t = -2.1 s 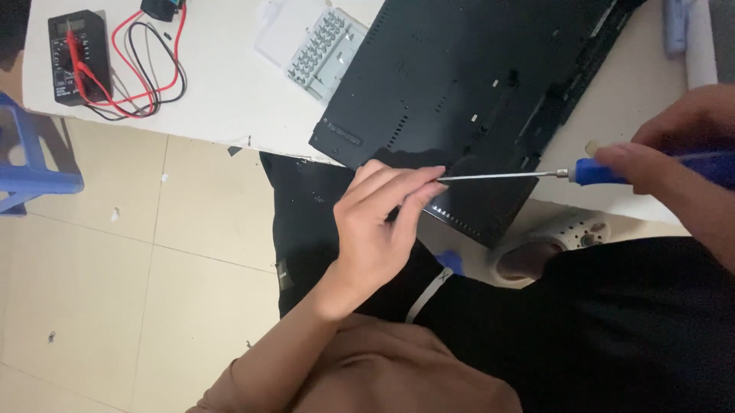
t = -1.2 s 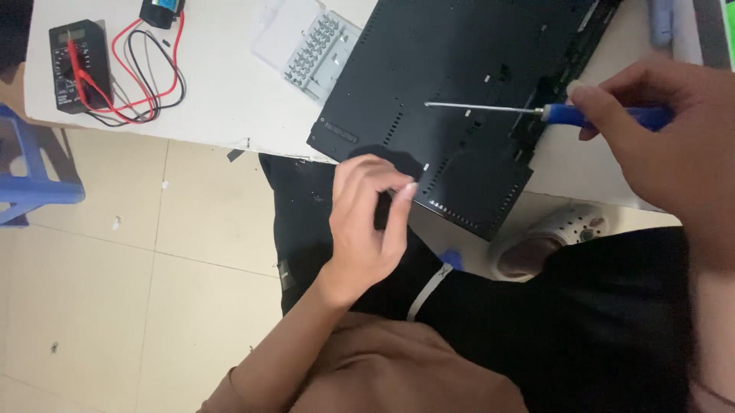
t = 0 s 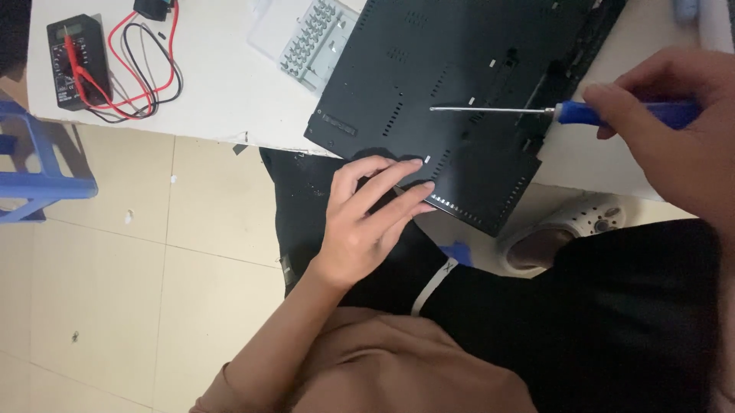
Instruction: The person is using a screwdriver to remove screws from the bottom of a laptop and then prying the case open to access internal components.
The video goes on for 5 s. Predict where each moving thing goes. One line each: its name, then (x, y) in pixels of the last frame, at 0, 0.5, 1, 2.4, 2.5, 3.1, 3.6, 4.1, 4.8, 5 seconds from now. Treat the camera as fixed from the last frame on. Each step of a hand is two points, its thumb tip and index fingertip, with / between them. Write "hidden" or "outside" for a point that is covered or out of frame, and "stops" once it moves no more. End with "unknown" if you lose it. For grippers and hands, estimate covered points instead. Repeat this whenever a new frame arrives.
blue-handled screwdriver: (586, 112) (606, 111) (581, 162) (539, 181) (535, 175) (475, 179) (468, 185) (460, 188) (477, 187) (506, 148)
left hand: (428, 195)/(432, 184) (417, 209)/(379, 211) (421, 191)/(421, 165) (421, 193)/(421, 170) (422, 193)/(423, 168) (420, 192)/(423, 171) (420, 194)/(421, 172) (413, 193)/(422, 172) (404, 183)/(419, 181) (403, 185)/(420, 174)
right hand: (585, 92)/(603, 91) (588, 134)/(627, 73) (574, 156)/(586, 119) (490, 195)/(513, 144) (476, 183)/(521, 131) (470, 221)/(483, 179) (457, 213)/(516, 195) (446, 233)/(439, 184) (459, 213)/(452, 169) (439, 163)/(490, 125)

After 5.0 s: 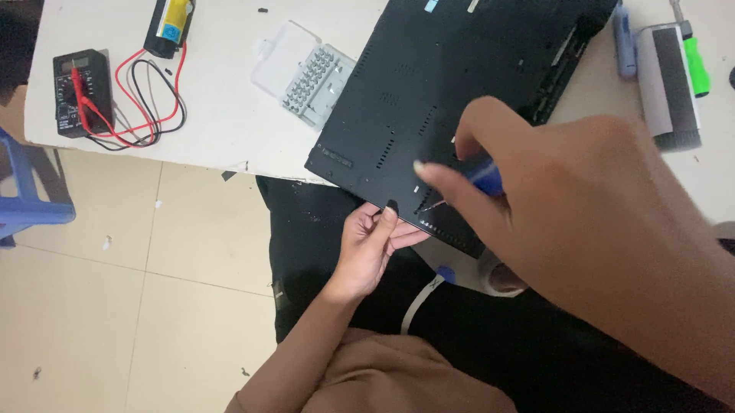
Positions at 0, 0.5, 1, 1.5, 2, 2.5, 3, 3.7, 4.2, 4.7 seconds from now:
blue-handled screwdriver: (485, 180) (519, 158) (539, 166) (528, 183) (532, 189) (561, 159) (560, 151) (598, 76) (616, 61) (612, 47)
left hand: (393, 209)/(409, 200) (394, 211)/(409, 203) (401, 209)/(410, 200) (401, 208)/(410, 204) (396, 208)/(409, 200) (434, 220)/(407, 187) (440, 185)/(439, 182) (439, 157)/(443, 175) (479, 146)/(474, 149) (463, 110)/(443, 149)
right hand: (429, 192)/(471, 161) (497, 136)/(540, 86) (535, 131)/(568, 99) (519, 153)/(557, 134) (536, 203)/(522, 154) (569, 118)/(572, 168) (569, 109)/(579, 158) (618, 34)/(668, 21) (633, 25)/outside (636, 16)/outside

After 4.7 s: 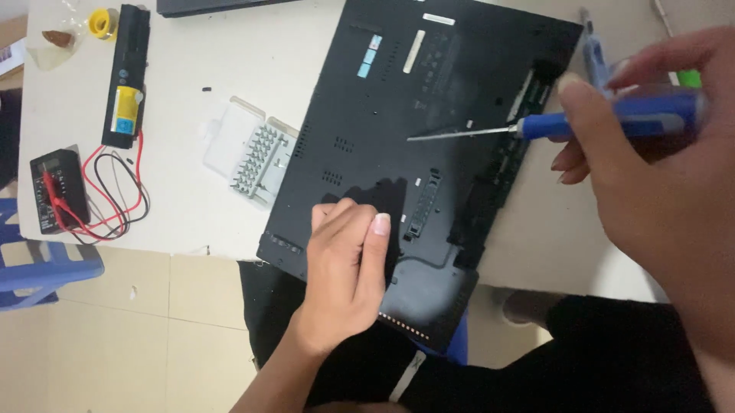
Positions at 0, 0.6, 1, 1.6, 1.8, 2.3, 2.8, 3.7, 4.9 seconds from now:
blue-handled screwdriver: (549, 125) (480, 128) (479, 130) (478, 138) (474, 137) (469, 127) (445, 138) (454, 133) (493, 125)
left hand: (376, 220)/(363, 262) (399, 219)/(399, 223) (385, 221)/(390, 245) (441, 268)/(435, 271) (423, 265)/(431, 267) (264, 227)/(291, 243) (273, 192)/(284, 195) (301, 198)/(303, 201) (319, 229)/(313, 212)
right hand: (570, 90)/(618, 64) (470, 139)/(499, 116) (473, 141)/(498, 120) (468, 146)/(494, 137) (469, 145)/(489, 132) (468, 133)/(487, 116) (445, 159)/(464, 129) (454, 142)/(472, 116) (503, 125)/(518, 109)

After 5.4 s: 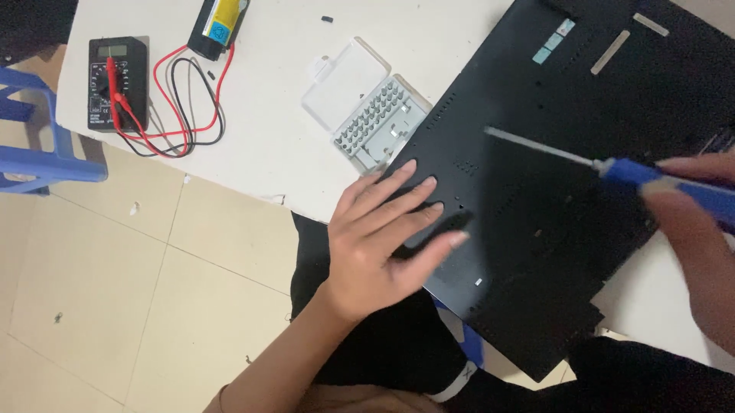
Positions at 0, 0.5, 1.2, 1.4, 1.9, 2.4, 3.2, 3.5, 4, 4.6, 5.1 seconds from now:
blue-handled screwdriver: (632, 174) (602, 239) (586, 209) (549, 186) (534, 176) hidden hidden hidden (549, 207) (548, 219) (547, 229)
left hand: (466, 233)/(444, 214) (477, 261)/(440, 209) (480, 264)/(444, 215) (480, 266)/(446, 216) (467, 328)/(453, 218) (469, 320)/(454, 220) (470, 322)/(453, 222) (470, 325)/(454, 223) (469, 327)/(454, 224) stops
right hand: (649, 193)/(663, 164) (627, 222)/(633, 244) (542, 199)/(580, 183) (499, 191)/(538, 128) (514, 150)/(663, 165) (486, 191)/(572, 197) (503, 201)/(591, 224) (499, 201)/(524, 183) (509, 210)/(543, 108) (518, 198)/(570, 113) (529, 249)/(547, 148)

